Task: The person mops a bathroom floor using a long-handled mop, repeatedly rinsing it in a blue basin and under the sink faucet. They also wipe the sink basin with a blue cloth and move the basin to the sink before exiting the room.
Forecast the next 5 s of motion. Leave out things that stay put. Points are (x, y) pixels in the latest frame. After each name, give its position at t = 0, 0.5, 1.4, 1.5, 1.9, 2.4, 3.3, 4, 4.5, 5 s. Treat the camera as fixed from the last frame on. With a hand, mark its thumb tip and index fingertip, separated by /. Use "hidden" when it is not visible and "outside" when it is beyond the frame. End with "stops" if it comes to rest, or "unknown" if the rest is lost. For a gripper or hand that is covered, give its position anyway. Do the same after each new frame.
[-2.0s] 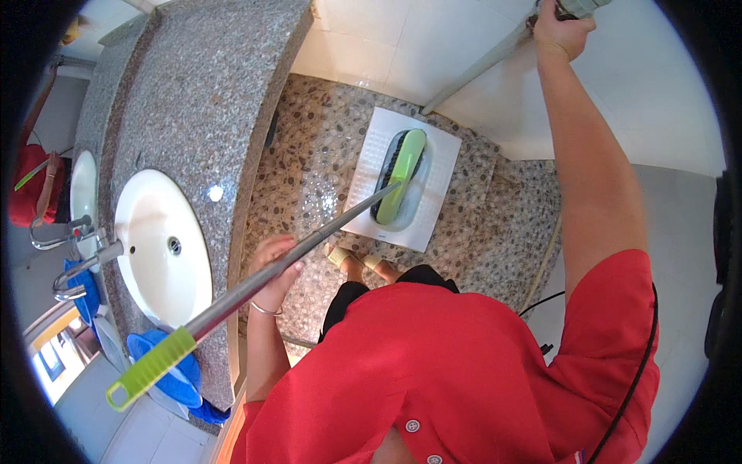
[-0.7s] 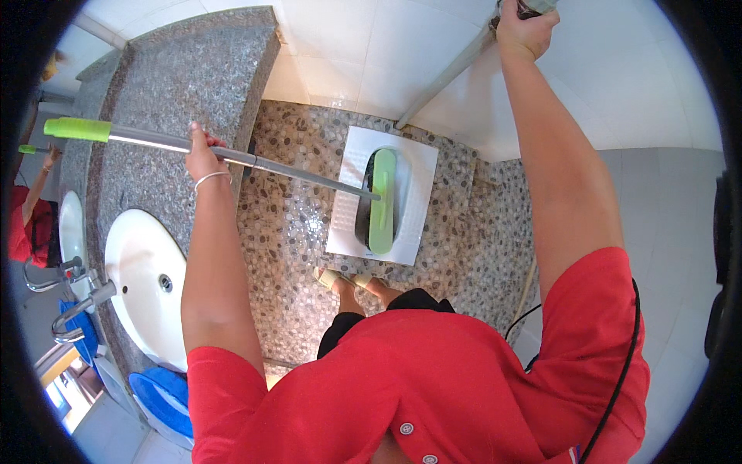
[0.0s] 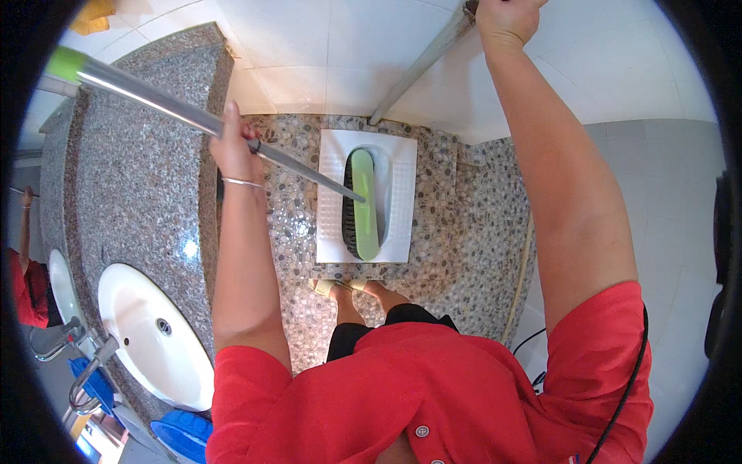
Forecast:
long-handled green scrub broom: (278, 158) (272, 172) (489, 160) (497, 157) (481, 137) (436, 160) (473, 203) (479, 201) (524, 272) (462, 258)
left hand: (229, 110)/(233, 125) (223, 134)/(229, 143) (430, 230)/(426, 168) (440, 200)/(434, 158) (504, 109)/(495, 76) (474, 89)/(463, 81) (642, 168)/(624, 155) (654, 163)/(636, 150) unknown
right hand: outside outside outside outside outside outside (403, 173)/(407, 169) (417, 168)/(417, 170) (387, 194)/(387, 189) (358, 210)/(362, 203)

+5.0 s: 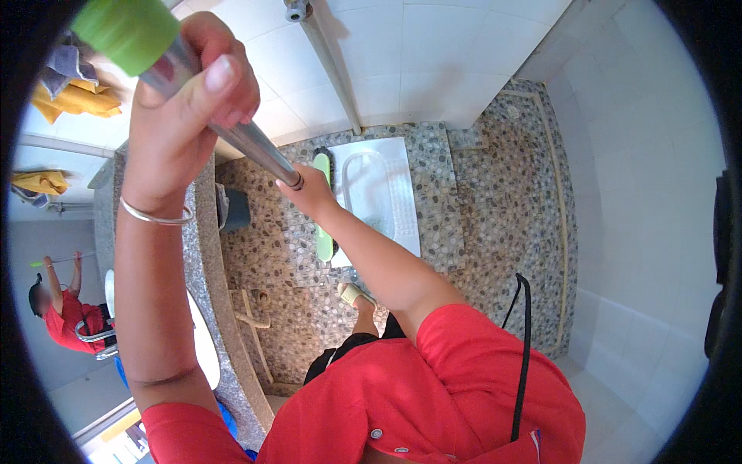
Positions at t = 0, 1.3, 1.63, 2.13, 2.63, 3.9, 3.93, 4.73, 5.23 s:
long-handled green scrub broom: (292, 179) (248, 449) (252, 446) (264, 423) (241, 411) (221, 411) (221, 414) (219, 403) (242, 415)
left hand: (221, 66)/(208, 77) outside outside (215, 449)/(222, 453) (194, 430)/(200, 433) (188, 422)/(195, 424) (188, 422)/(194, 423) (185, 408)/(191, 411) (204, 434)/(205, 433)
right hand: (280, 186)/(289, 182) (256, 418)/(250, 417) (262, 430)/(256, 424) (352, 306)/(346, 290) (453, 274)/(458, 266) (426, 248)/(430, 241) (425, 247)/(429, 240) (437, 254)/(440, 247) (422, 275)/(424, 267)

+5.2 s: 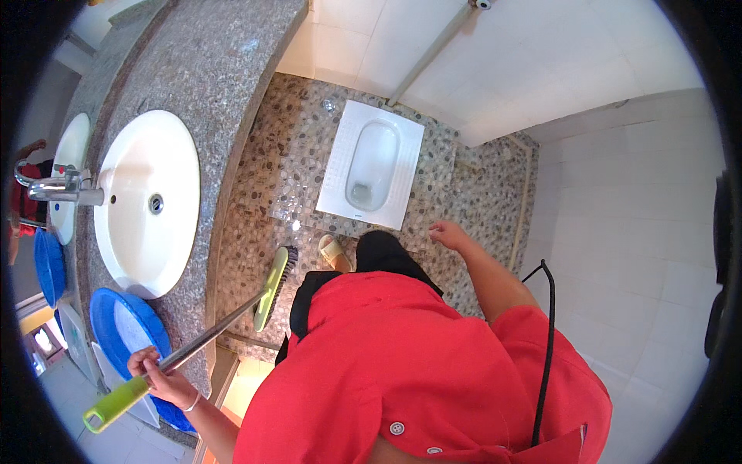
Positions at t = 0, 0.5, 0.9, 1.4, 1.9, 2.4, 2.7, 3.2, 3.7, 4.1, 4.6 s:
long-handled green scrub broom: (209, 335) (246, 351) (239, 348) (233, 402) (226, 405) (225, 376) (234, 362) (356, 349) (352, 371) (263, 415) (221, 455)
left hand: (145, 356)/(146, 355) (218, 358)/(215, 358) (204, 339)/(203, 340) (215, 408)/(216, 405) outside outside (151, 456)/(152, 455) (285, 385)/(285, 381) (282, 434)/(281, 424) outside outside
right hand: (429, 234)/(429, 229) (440, 284)/(440, 278) (435, 310)/(435, 306) (298, 349)/(291, 333) (229, 368)/(227, 364) (223, 367)/(222, 360) (232, 358)/(231, 352) (361, 336)/(362, 332) (355, 347)/(359, 347) (270, 372)/(270, 370) (247, 380)/(251, 375)

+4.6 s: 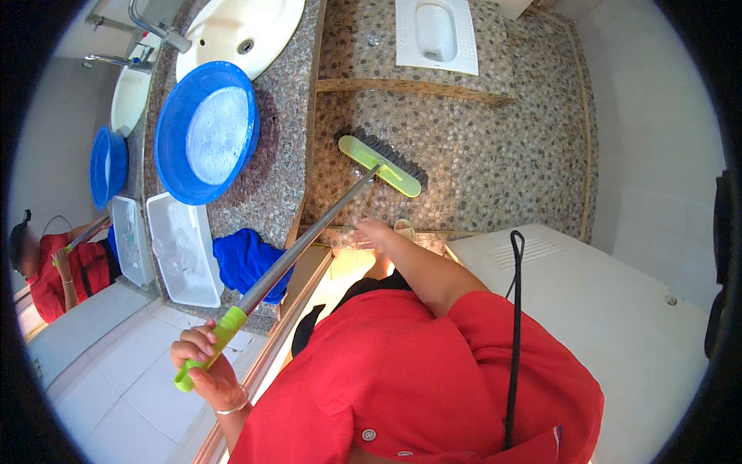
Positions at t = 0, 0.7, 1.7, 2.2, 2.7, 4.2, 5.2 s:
long-handled green scrub broom: (311, 234) (339, 252) (364, 237) (347, 249) (423, 206) (453, 216) (498, 263)
round blue plastic basin: (206, 133) (206, 133) (206, 133) (206, 133) (206, 133) (206, 133) (255, 128)
left hand: (197, 387)/(204, 354) (318, 344)/(295, 324) (348, 316)/(346, 322) (310, 345)/(305, 334) (393, 254)/(388, 239) (419, 216)/(432, 225) (264, 190)/(267, 179)
right hand: (350, 220)/(354, 221) (332, 256)/(332, 262) (351, 244)/(353, 249) (329, 264)/(329, 270) (423, 196)/(419, 200) (454, 198)/(448, 203) (496, 275)/(498, 283)

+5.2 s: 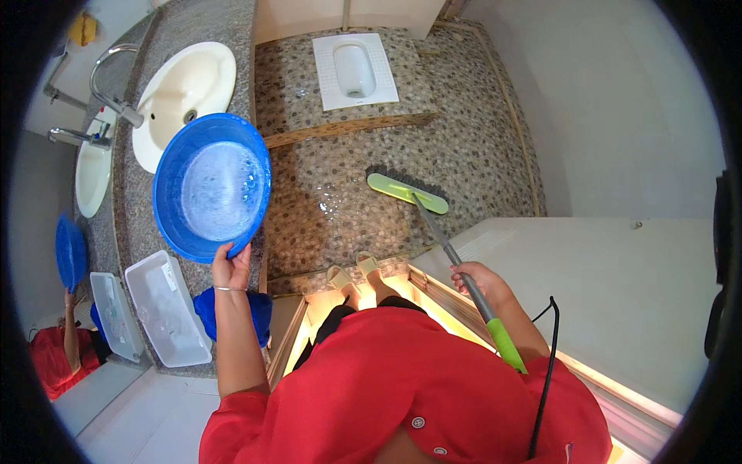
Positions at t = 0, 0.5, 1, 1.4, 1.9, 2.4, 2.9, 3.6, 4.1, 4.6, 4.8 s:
long-handled green scrub broom: (452, 255) (452, 279) (447, 287) (437, 273) (440, 245) (400, 271) (347, 278) (335, 340) (314, 301) (322, 228) (356, 226)
round blue plastic basin: (212, 188) (307, 165) (306, 126) (274, 115) (181, 204) (181, 198) stops
left hand: (229, 243)/(230, 233) (285, 223)/(274, 209) (262, 188)/(238, 153) (227, 192)/(195, 176) (203, 247)/(213, 240) (447, 328)/(463, 288) (320, 360)/(316, 335) (348, 442)/(328, 432) (336, 419)/(318, 415) (309, 353)/(294, 334) (324, 344)/(312, 323)
right hand: (454, 267)/(458, 272) (452, 291)/(455, 296) (448, 298)/(448, 304) (441, 284)/(442, 291) (444, 241)/(446, 248) (393, 247)/(394, 251) (393, 221)/(387, 200) (338, 386)/(335, 384) (319, 327)/(317, 327) (319, 252)/(314, 248) (349, 248)/(343, 242)

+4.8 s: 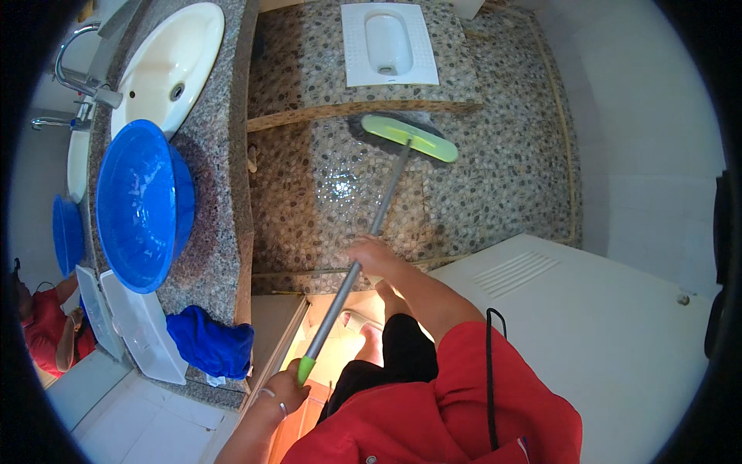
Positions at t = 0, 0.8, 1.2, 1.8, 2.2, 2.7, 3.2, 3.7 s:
long-handled green scrub broom: (369, 244) (338, 312) (294, 360) (421, 277) (412, 265) (369, 252) (468, 180) (524, 165)
left hand: (309, 388)/(299, 361) (310, 456)/(294, 435) outside (331, 390)/(328, 357) (291, 392)/(288, 351) (209, 342)/(206, 302) (328, 181)/(355, 147) (457, 103)/(460, 100)
right hand: (358, 266)/(351, 257) (334, 339)/(334, 338) (289, 394)/(284, 388) (399, 285)/(401, 281) (379, 277)/(379, 275) (332, 271)/(330, 266) (431, 185)/(431, 183) (496, 166)/(496, 163)

